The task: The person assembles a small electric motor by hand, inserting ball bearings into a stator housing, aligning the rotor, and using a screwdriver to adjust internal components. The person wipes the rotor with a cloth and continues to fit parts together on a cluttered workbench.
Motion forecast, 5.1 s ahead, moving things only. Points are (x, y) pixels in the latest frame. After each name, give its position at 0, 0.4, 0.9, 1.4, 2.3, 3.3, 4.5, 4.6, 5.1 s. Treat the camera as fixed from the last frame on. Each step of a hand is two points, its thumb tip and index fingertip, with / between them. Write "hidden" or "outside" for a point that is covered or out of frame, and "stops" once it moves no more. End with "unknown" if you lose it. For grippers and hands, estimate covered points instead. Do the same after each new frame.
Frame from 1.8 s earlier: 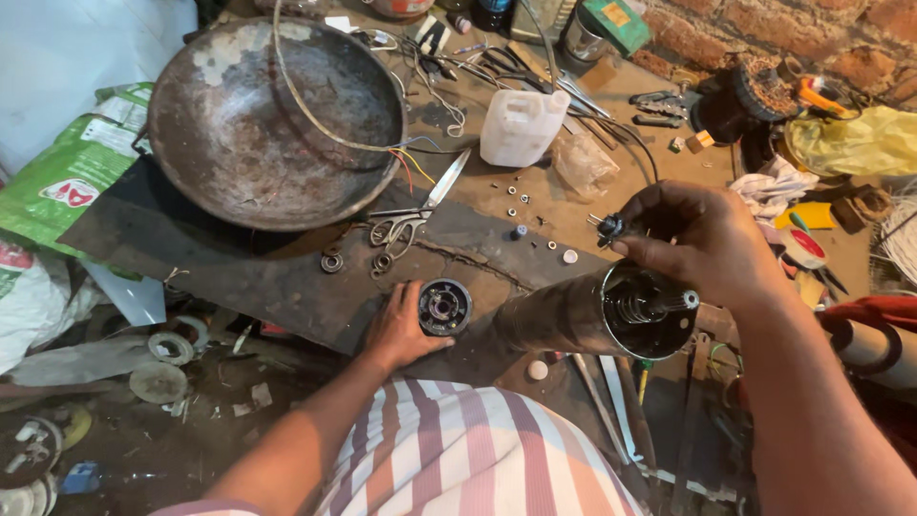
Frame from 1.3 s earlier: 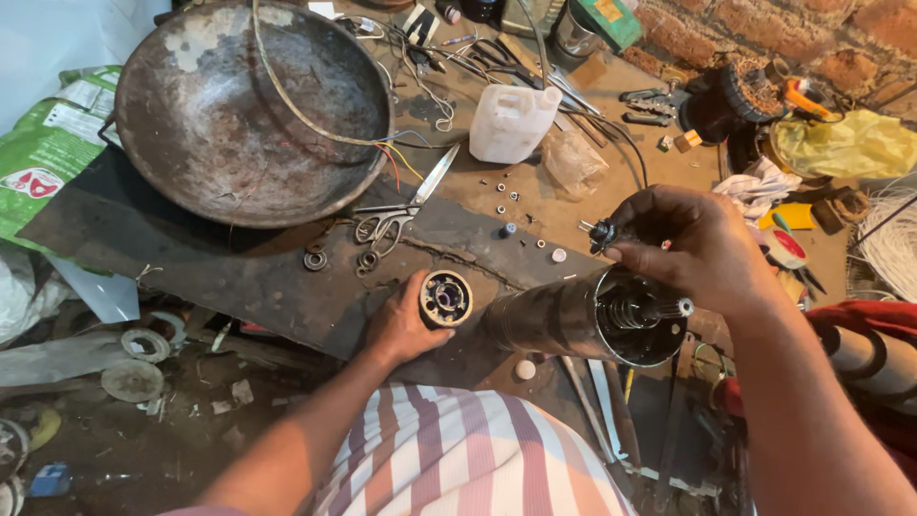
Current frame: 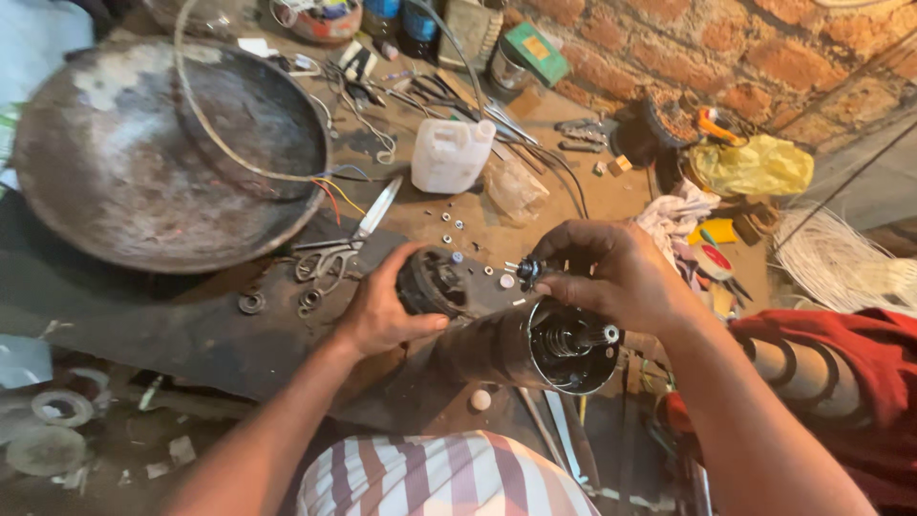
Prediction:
round black motor end cap: (433, 284) (470, 268) (478, 283) (483, 284) (493, 281) (498, 286) (485, 288) stops
small black pin connector with wire: (527, 269) (515, 269) (507, 271) (507, 269) (506, 268) (507, 272) (497, 263) (495, 263) (489, 265)
left hand: (442, 323)/(426, 246) (456, 316)/(482, 211) (461, 330)/(494, 235) (458, 327)/(495, 232) (464, 325)/(506, 228) (466, 335)/(506, 229) (457, 327)/(490, 245) (458, 324)/(493, 252) (461, 319)/(491, 257)
right hand: (547, 289)/(541, 265) (533, 287)/(527, 259) (531, 285)/(523, 256) (527, 286)/(522, 258) (520, 285)/(520, 253) (521, 292)/(520, 256) (516, 279)/(512, 256) (513, 276)/(512, 256) (501, 269)/(502, 259)

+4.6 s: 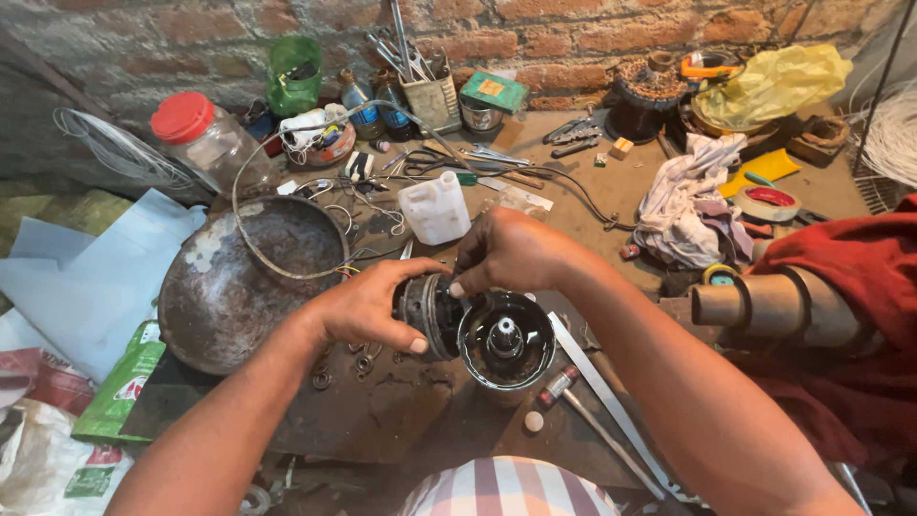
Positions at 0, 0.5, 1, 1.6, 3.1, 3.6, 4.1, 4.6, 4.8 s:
round black motor end cap: (427, 314) (427, 315) (429, 313) (430, 308) (388, 326) (372, 307) (398, 329) (426, 307) (430, 305)
small black pin connector with wire: (447, 288) (447, 292) (450, 290) (452, 287) (469, 266) (466, 264) (488, 266) (482, 276) (473, 282)
left hand: (416, 350)/(451, 279) (412, 345)/(453, 284) (414, 344)/(452, 283) (422, 350)/(445, 268) (347, 345)/(407, 307) (323, 329)/(371, 276) (346, 322)/(398, 292) (407, 311)/(423, 258) (407, 316)/(422, 259)
right hand: (464, 295)/(465, 277) (456, 292)/(462, 282) (454, 290)/(462, 281) (464, 292)/(462, 275) (483, 273)/(482, 264) (481, 270)/(481, 259) (501, 272)/(500, 262) (495, 285)/(496, 274) (487, 290)/(485, 278)

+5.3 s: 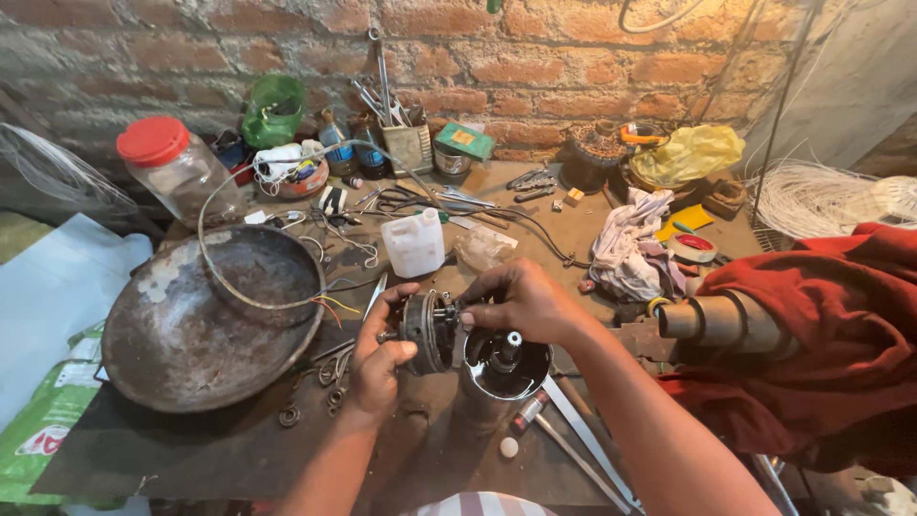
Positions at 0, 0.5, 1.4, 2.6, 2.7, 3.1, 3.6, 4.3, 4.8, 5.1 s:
small black pin connector with wire: (453, 312) (453, 309) (446, 317) (442, 323) (443, 324) (441, 324) (442, 328) stops
left hand: (406, 349)/(415, 288) (415, 354)/(421, 289) (406, 355)/(420, 293) (408, 371)/(411, 298) (410, 372)/(410, 298) (406, 373)/(407, 299) (405, 379)/(400, 303) (417, 377)/(401, 307) (420, 378)/(406, 308) (419, 375)/(411, 304)
right hand: (469, 319)/(465, 305) (465, 319)/(463, 307) (457, 326)/(456, 308) (455, 336)/(451, 314) (455, 336)/(451, 313) (453, 339)/(449, 318) (453, 343)/(450, 323) (449, 349)/(445, 328) (451, 351)/(446, 331) (455, 353)/(449, 332)

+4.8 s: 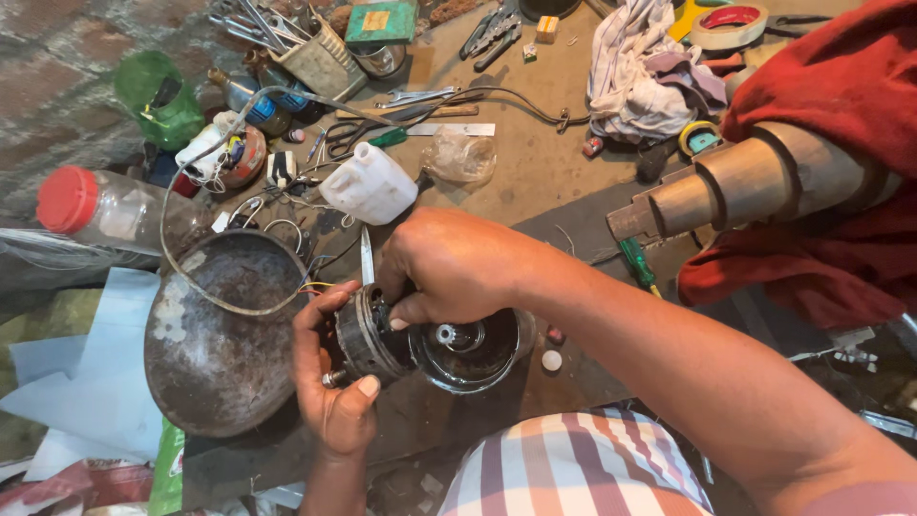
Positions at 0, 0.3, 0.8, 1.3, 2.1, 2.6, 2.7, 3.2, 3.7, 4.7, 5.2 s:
round black motor end cap: (371, 335) (373, 331) (374, 329) (371, 326) (370, 289) (403, 245) (405, 240) (409, 228) (394, 246) (411, 255) (408, 274)
small black pin connector with wire: (384, 311) (386, 310) (388, 303) (389, 303) hidden hidden hidden hidden hidden (426, 234) (422, 245)
left hand: (373, 378)/(339, 293) (369, 377)/(341, 288) (367, 373)/(346, 280) (368, 361)/(340, 277) (378, 332)/(348, 233) (416, 286)/(395, 190) (428, 275)/(402, 183) (451, 264)/(414, 174) (425, 238)/(420, 171) (386, 210)/(410, 214) (403, 243)/(416, 226)
right hand: (404, 327)/(394, 302) (411, 327)/(396, 302) (409, 313)/(402, 285) (412, 313)/(401, 283) (451, 263)/(437, 242) (463, 240)/(449, 225) (465, 237)/(452, 220) (466, 232)/(458, 217) (467, 226)/(458, 214) (439, 226)/(462, 227) (435, 233)/(461, 230)

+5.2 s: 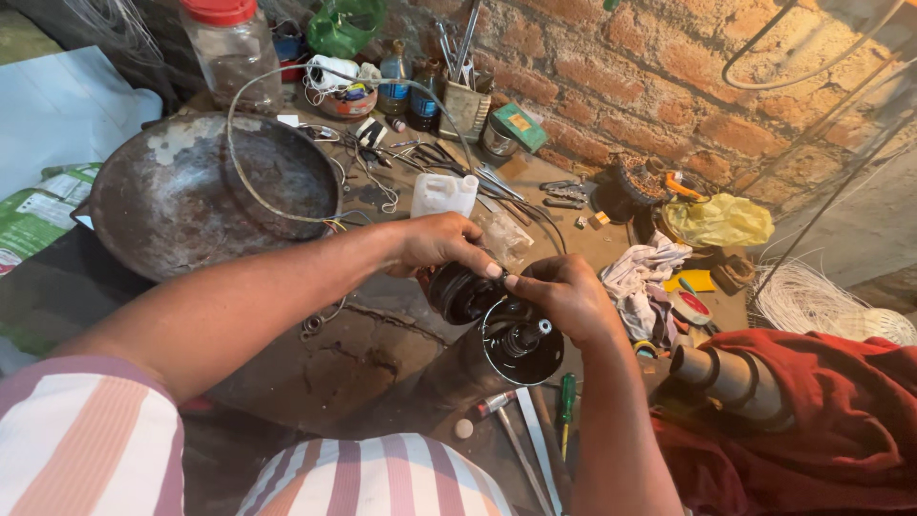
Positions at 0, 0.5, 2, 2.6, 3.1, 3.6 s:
green-handled screwdriver: (566, 410) (566, 410) (566, 410) (566, 410) (572, 392) (672, 430)
left hand: (494, 271)/(488, 267) (490, 285)/(495, 260) (480, 303)/(488, 258) stops
right hand: (511, 282)/(518, 294) (508, 283)/(517, 292) (570, 332)/(564, 321) (546, 466)/(574, 458) (551, 403)/(569, 395) (633, 439)/(650, 422)

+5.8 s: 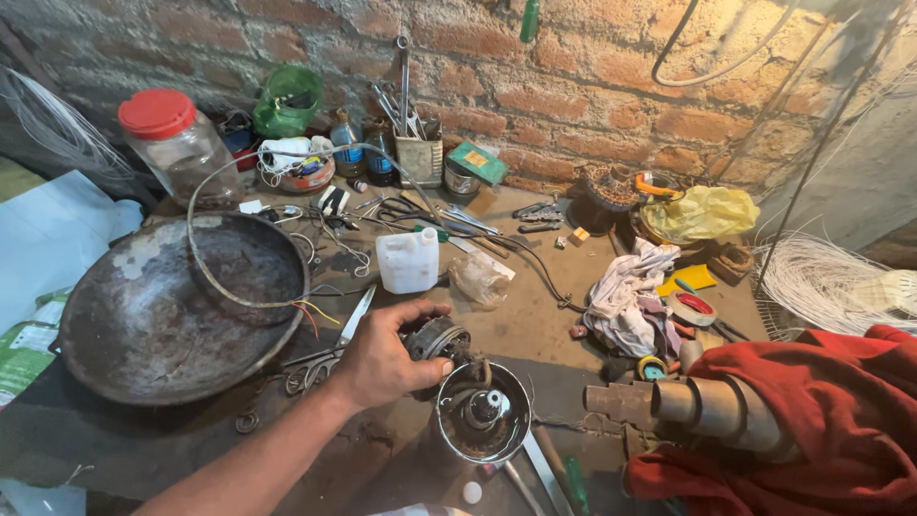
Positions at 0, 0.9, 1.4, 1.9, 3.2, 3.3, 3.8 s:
round black motor end cap: (437, 345) (425, 353) (411, 363) (367, 405) (366, 425) (366, 425) hidden
green-handled screwdriver: (577, 484) (574, 499) (580, 488) (585, 502) hidden hidden (417, 447)
left hand: (443, 366)/(445, 312) (431, 366)/(432, 318) (402, 362)/(400, 322) (363, 387)/(370, 373) outside outside (381, 400)/(399, 400)
right hand: (570, 504)/(571, 483) (574, 513)/(575, 491) (588, 504)/(609, 490) outside outside outside (548, 432)/(529, 436)

